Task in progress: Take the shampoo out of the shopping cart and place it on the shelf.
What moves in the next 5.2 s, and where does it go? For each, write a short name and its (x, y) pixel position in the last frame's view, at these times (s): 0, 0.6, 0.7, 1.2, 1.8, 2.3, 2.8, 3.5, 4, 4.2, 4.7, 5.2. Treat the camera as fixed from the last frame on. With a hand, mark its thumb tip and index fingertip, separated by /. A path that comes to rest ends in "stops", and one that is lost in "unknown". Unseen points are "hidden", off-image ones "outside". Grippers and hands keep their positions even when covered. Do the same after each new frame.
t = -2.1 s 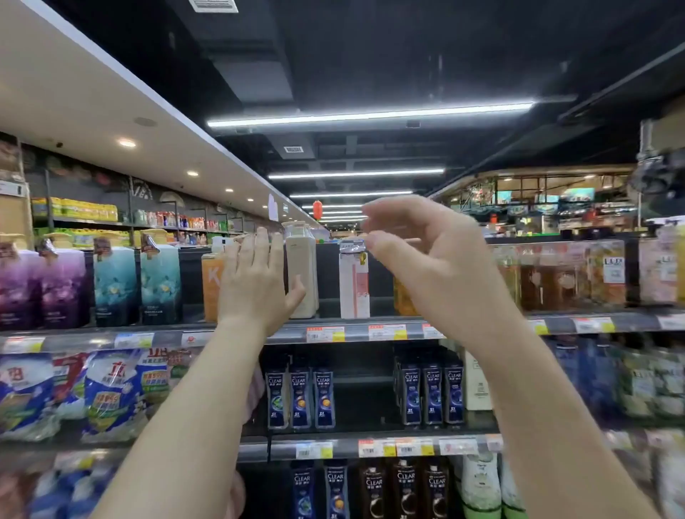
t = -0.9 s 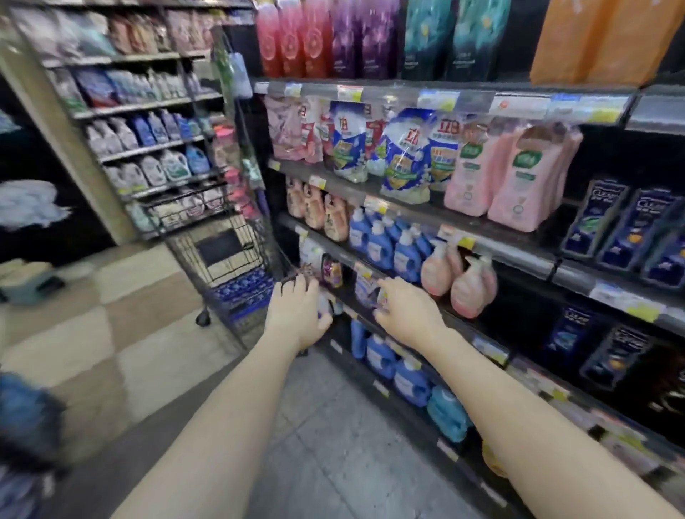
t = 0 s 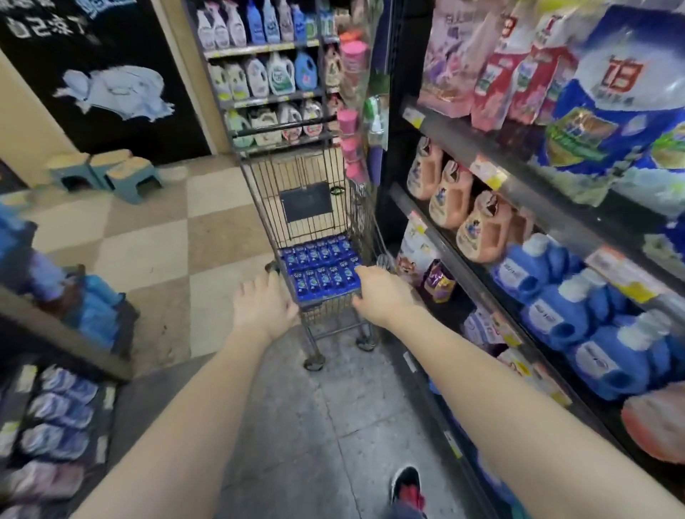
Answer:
blue Clear shampoo bottle: (345, 249) (345, 249) (345, 249) (345, 249) (345, 249) (346, 248) (330, 231) (342, 182) (520, 265) outside hidden hidden
left hand: (291, 301)/(271, 282) (309, 225)/(294, 216) (306, 223)/(293, 215) (302, 219)/(291, 216) (309, 242)/(299, 235) (312, 247)/(302, 240) (306, 231)/(297, 226) (322, 194)/(317, 181) (460, 255)/(465, 223) (592, 396)/(610, 343) unknown
right hand: (355, 295)/(360, 276) (340, 220)/(345, 214) (335, 218)/(339, 215) (329, 217)/(332, 215) (342, 237)/(346, 238) (339, 239)/(345, 240) (324, 225)/(330, 217) (339, 180)/(345, 165) (513, 261)/(544, 242) outside unknown

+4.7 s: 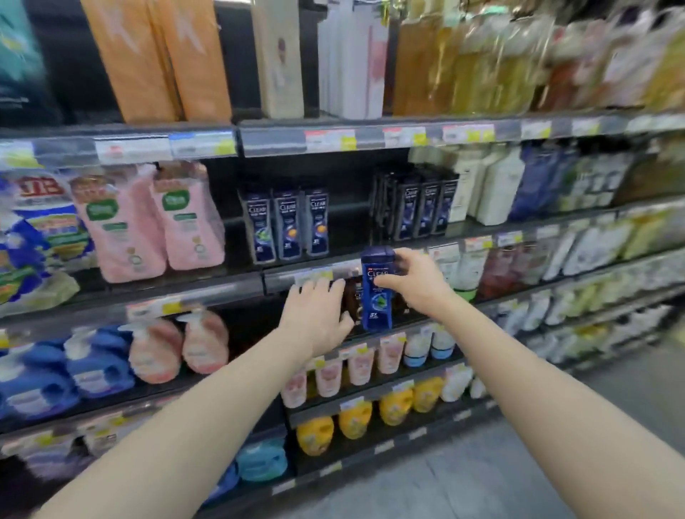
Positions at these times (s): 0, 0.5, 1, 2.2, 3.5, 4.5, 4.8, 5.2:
blue Clear shampoo bottle: (377, 289) (417, 233) (376, 213) (351, 206) (344, 200) (339, 193) stops
left hand: (349, 311)/(340, 280) (375, 265)/(360, 244) (343, 264)/(323, 252) (340, 259)/(324, 249) (366, 249)/(350, 228) (369, 249)/(355, 225) (366, 247)/(352, 224) (363, 247)/(347, 227)
right hand: (374, 281)/(376, 261) (414, 225)/(413, 210) (370, 203)/(373, 198) (353, 223)/(350, 213) (347, 224)/(347, 212) (341, 217)/(341, 204) (340, 215)/(341, 203) (348, 215)/(351, 203)

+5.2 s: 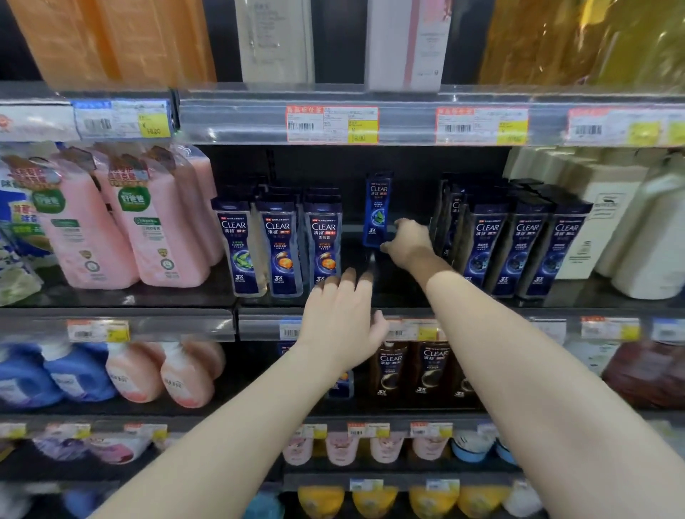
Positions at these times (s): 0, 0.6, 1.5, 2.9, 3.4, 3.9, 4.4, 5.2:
left hand: (381, 306)/(366, 268) (347, 346)/(335, 305) outside outside outside outside outside outside
right hand: (384, 245)/(395, 228) (390, 309)/(391, 274) outside outside outside outside outside outside

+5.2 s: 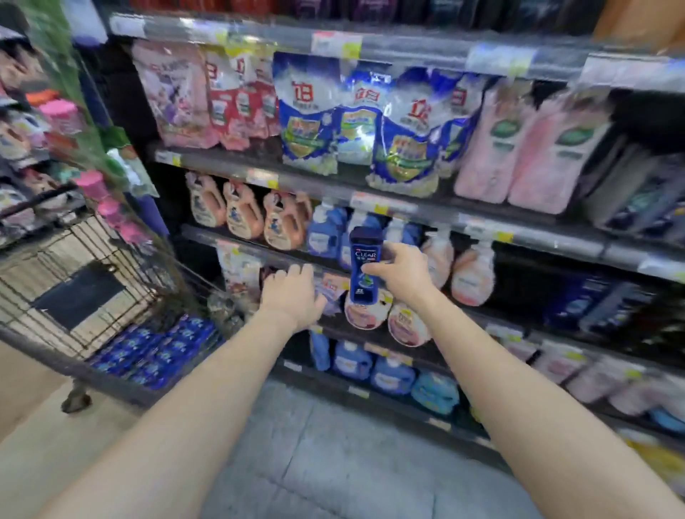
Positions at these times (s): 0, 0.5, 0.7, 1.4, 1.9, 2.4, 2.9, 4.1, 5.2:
blue Clear shampoo bottle: (365, 266) (684, 285) outside outside outside outside outside outside outside
left hand: (321, 294)/(306, 275) (585, 305)/(567, 275) (644, 299)/(624, 274) outside outside outside outside outside outside/(664, 268)
right hand: (365, 270)/(368, 252) (680, 282)/(679, 264) outside outside outside outside outside outside outside

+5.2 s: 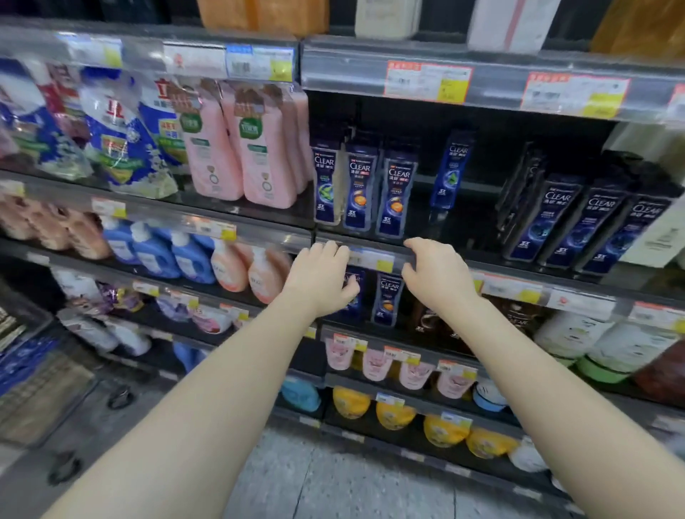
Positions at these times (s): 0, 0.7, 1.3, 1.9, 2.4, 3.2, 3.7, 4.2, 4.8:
blue Clear shampoo bottle: hidden outside outside outside outside outside outside outside (17, 249)
left hand: (353, 278)/(342, 258) outside outside outside outside outside outside outside outside/(1, 233)
right hand: (408, 260)/(405, 240) (6, 352)/(22, 333) outside outside outside outside outside outside outside/(16, 229)

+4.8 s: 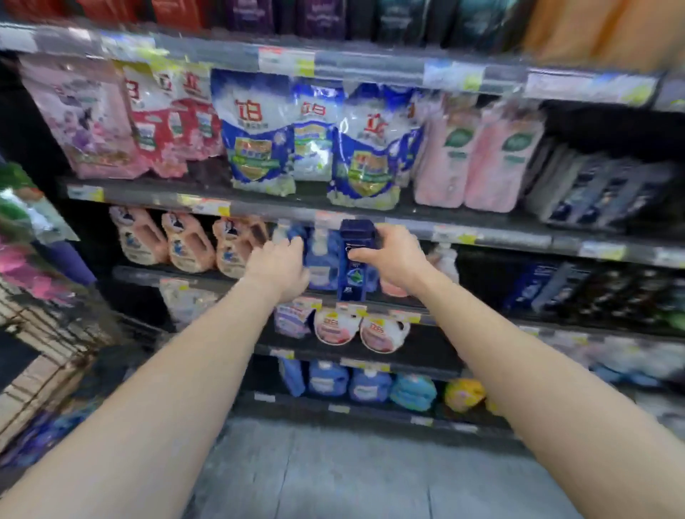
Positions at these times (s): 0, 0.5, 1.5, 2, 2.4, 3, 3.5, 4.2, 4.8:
blue Clear shampoo bottle: (355, 262) (647, 274) outside (679, 199) (668, 193) (659, 185) (657, 184) (657, 182) outside
left hand: (306, 270)/(294, 250) (566, 271)/(547, 246) (651, 235)/(625, 224) (660, 233)/(636, 219) (677, 228)/(656, 216) (677, 231)/(655, 220) (682, 231)/(659, 216) (673, 231)/(648, 220) (653, 256)/(627, 239)
right hand: (350, 254)/(355, 242) (645, 257)/(649, 245) outside (670, 224)/(665, 207) (657, 219)/(656, 208) (647, 211)/(646, 199) (645, 210)/(644, 196) (642, 211)/(646, 201) outside/(678, 229)

